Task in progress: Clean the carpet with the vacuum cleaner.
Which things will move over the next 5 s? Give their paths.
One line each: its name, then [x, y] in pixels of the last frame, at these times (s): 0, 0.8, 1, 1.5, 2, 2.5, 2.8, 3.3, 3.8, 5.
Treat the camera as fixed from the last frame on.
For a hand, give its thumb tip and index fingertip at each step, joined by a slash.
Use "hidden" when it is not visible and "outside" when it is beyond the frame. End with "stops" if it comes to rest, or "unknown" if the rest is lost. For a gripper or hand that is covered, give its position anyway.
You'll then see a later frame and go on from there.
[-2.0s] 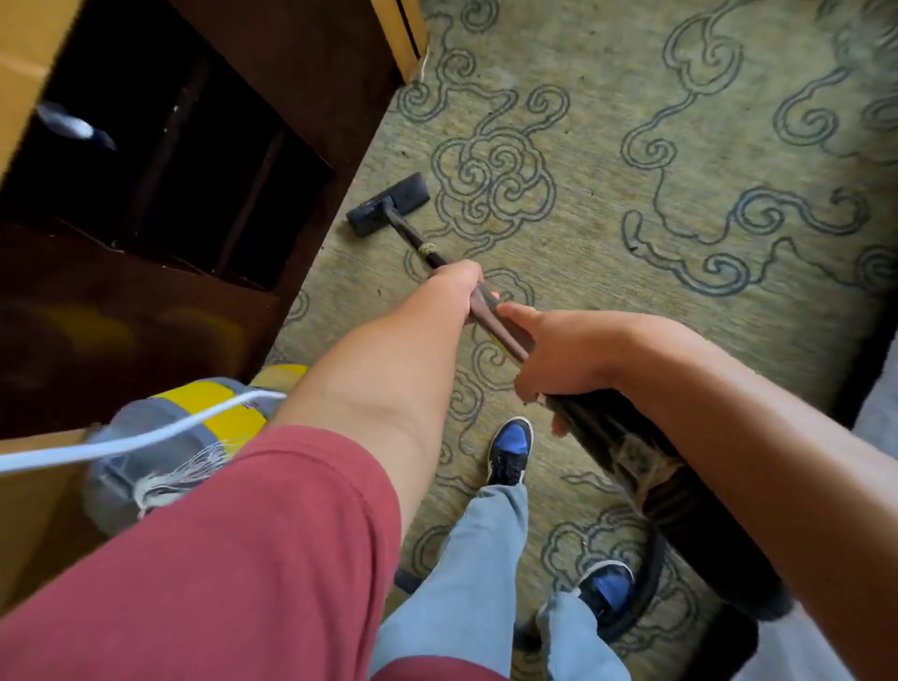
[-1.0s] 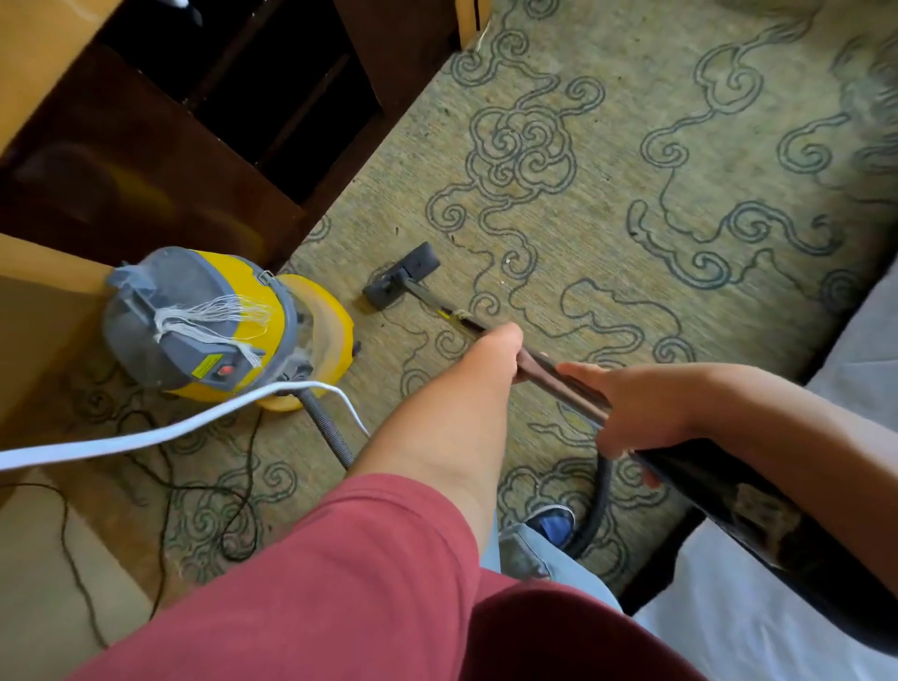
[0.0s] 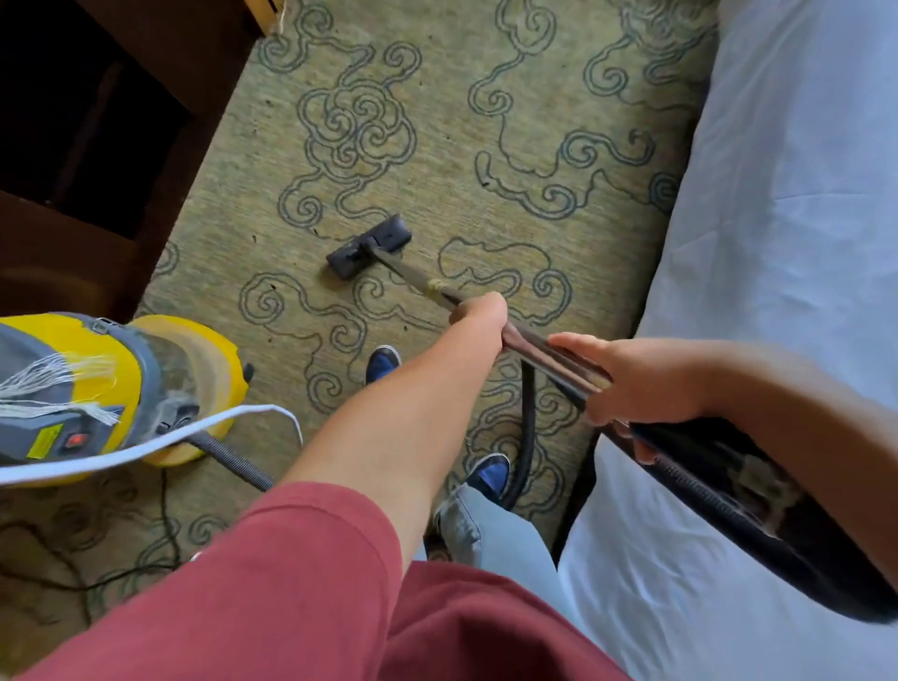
metal vacuum wand with floor head and black hose: [516, 341] [403, 259] [388, 225] [317, 149] [382, 205] [472, 445] [503, 503] [485, 426] [428, 264] [411, 380]
left hand: [500, 308]/[490, 318] [400, 242]/[394, 243] [387, 212]/[385, 214] [331, 147]/[328, 149] [390, 201]/[391, 202] [473, 401]/[474, 402] [504, 458]/[494, 441] [484, 389]/[481, 383] [432, 247]/[431, 245] [420, 349]/[422, 350]
right hand: [599, 410]/[541, 332] [423, 311]/[419, 249] [407, 273]/[400, 216] [331, 170]/[327, 138] [407, 232]/[392, 196] [516, 565]/[502, 466] [540, 633]/[543, 544] [512, 516]/[519, 452] [434, 317]/[448, 286] [422, 464]/[437, 393]

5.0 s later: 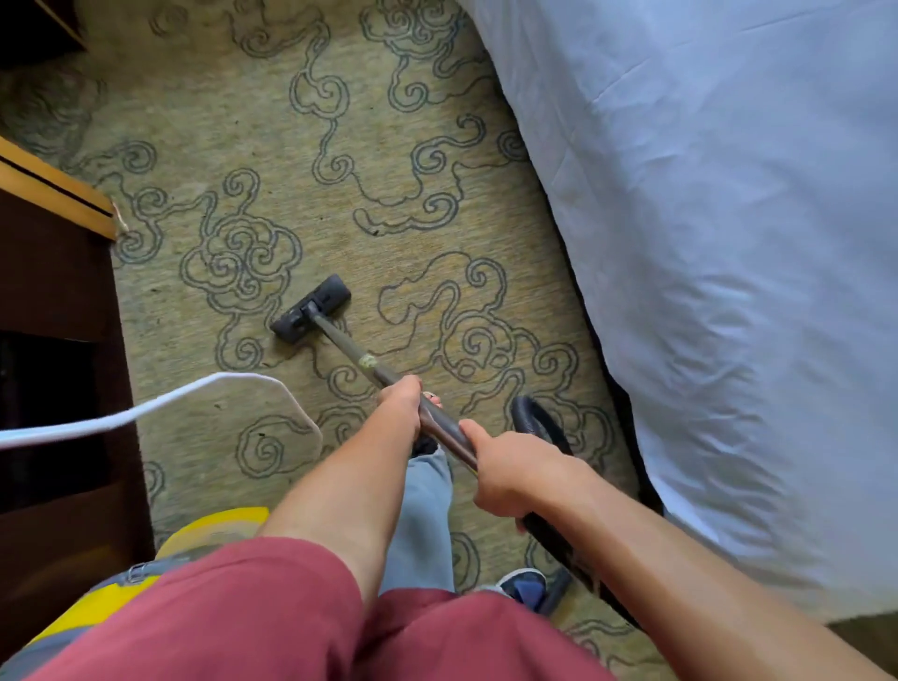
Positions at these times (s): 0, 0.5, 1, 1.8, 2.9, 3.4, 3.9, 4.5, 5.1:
metal vacuum wand with floor head and black hose: [435, 420] [647, 654] outside outside outside outside outside [592, 646] [538, 456]
left hand: [423, 392]/[425, 392] [611, 587]/[597, 574] [653, 645]/[653, 649] outside outside outside outside [578, 552]/[561, 527] [534, 411]/[521, 410]
right hand: [491, 476]/[463, 414] outside outside outside outside outside outside outside [562, 552]/[559, 474]

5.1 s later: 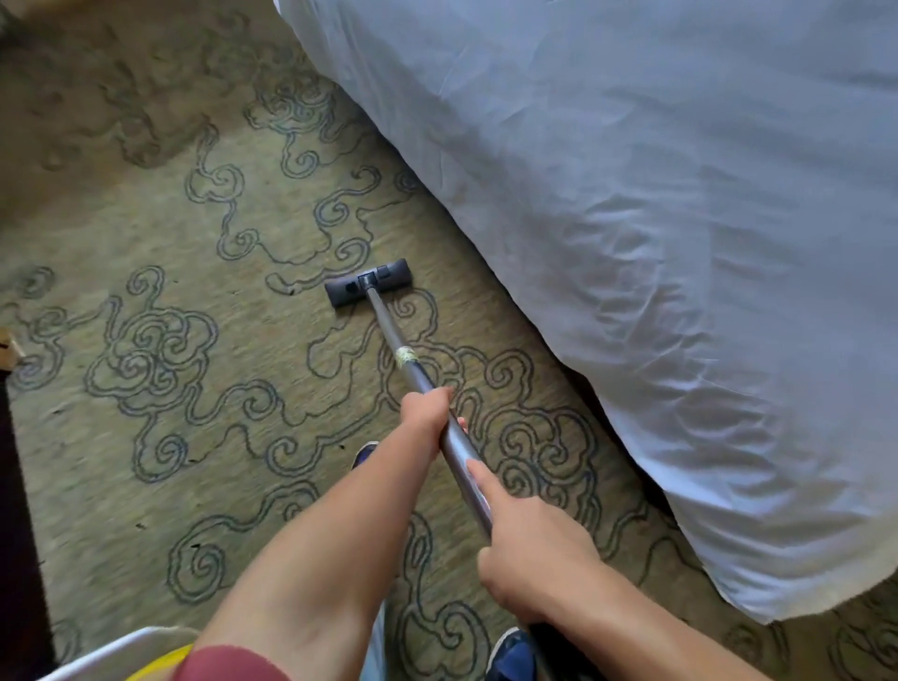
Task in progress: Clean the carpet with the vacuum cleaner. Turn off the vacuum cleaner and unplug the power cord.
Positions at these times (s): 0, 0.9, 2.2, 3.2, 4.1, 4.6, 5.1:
metal vacuum wand with floor head and black hose: [455, 441] [335, 205] outside outside outside outside outside
left hand: [451, 399]/[440, 404] [342, 203]/[325, 194] outside outside outside outside outside
right hand: [489, 543]/[465, 444] [316, 205]/[322, 166] outside outside outside [18, 622]/[15, 613] outside/[89, 664]

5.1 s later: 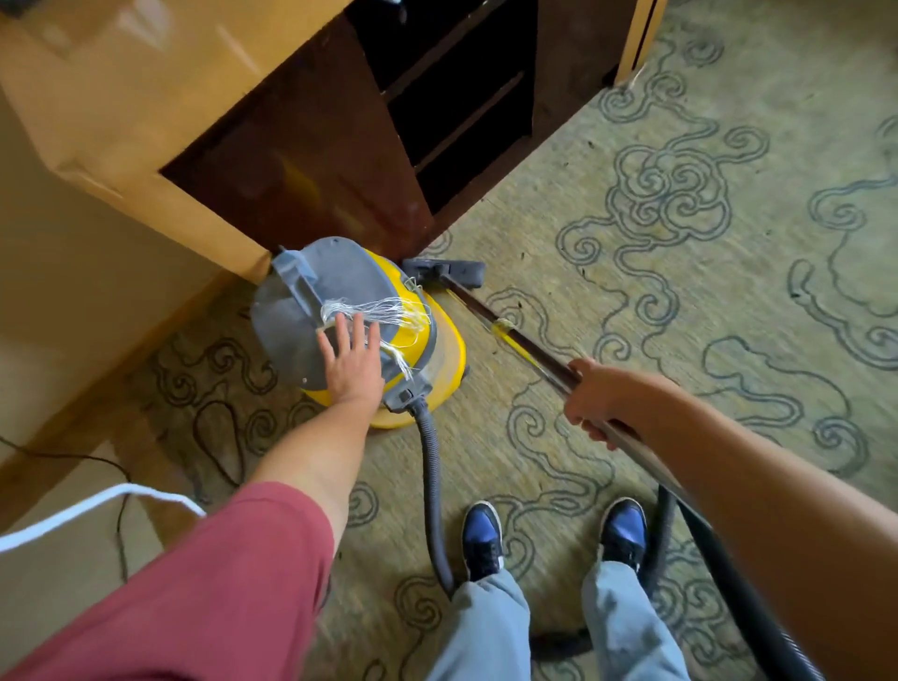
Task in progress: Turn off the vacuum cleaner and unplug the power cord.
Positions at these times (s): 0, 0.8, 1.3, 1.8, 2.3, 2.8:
metal vacuum wand with floor head and black hose: [561, 376] [568, 397] stops
left hand: [387, 377]/[372, 321] [375, 376]/[358, 324] [374, 377]/[357, 323] [370, 379]/[355, 328] [370, 381]/[356, 331] [371, 388]/[355, 334]
right hand: [577, 413]/[566, 375] [584, 441]/[579, 414] stops

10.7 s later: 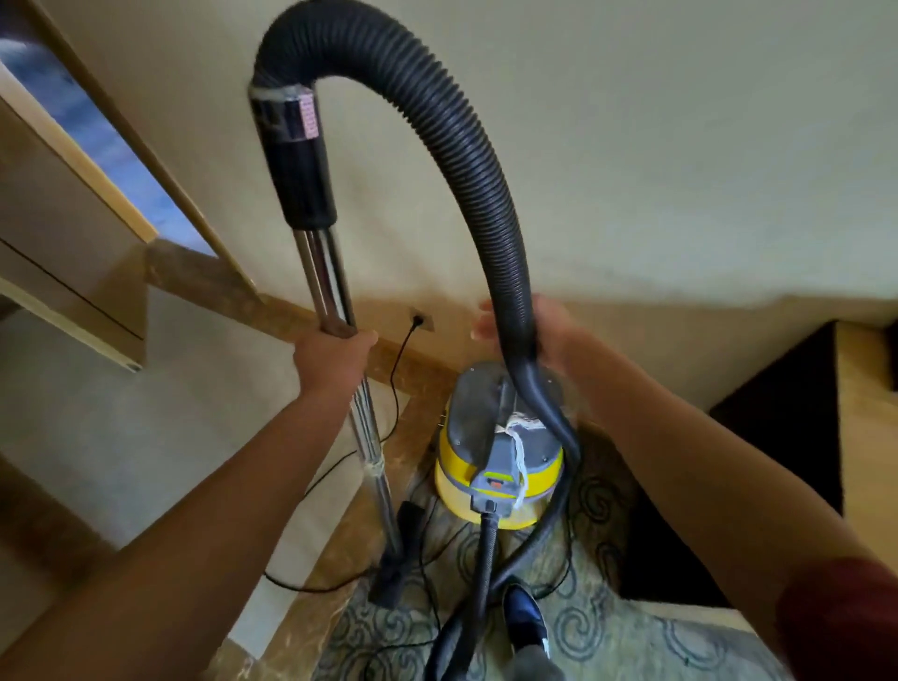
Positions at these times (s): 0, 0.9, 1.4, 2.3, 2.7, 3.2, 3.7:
metal vacuum wand with floor head and black hose: [354, 393] [807, 418] outside [807, 305] [811, 315] [799, 318] [823, 342]
left hand: [376, 327]/[357, 331] outside outside [800, 308]/[786, 285] [783, 320]/[759, 313] [802, 333]/[762, 330] [768, 335]/[751, 347]
right hand: [498, 304]/[489, 313] outside outside [784, 263]/[821, 252] [793, 297]/[816, 290] [803, 279]/[819, 289] [811, 326]/[809, 356]

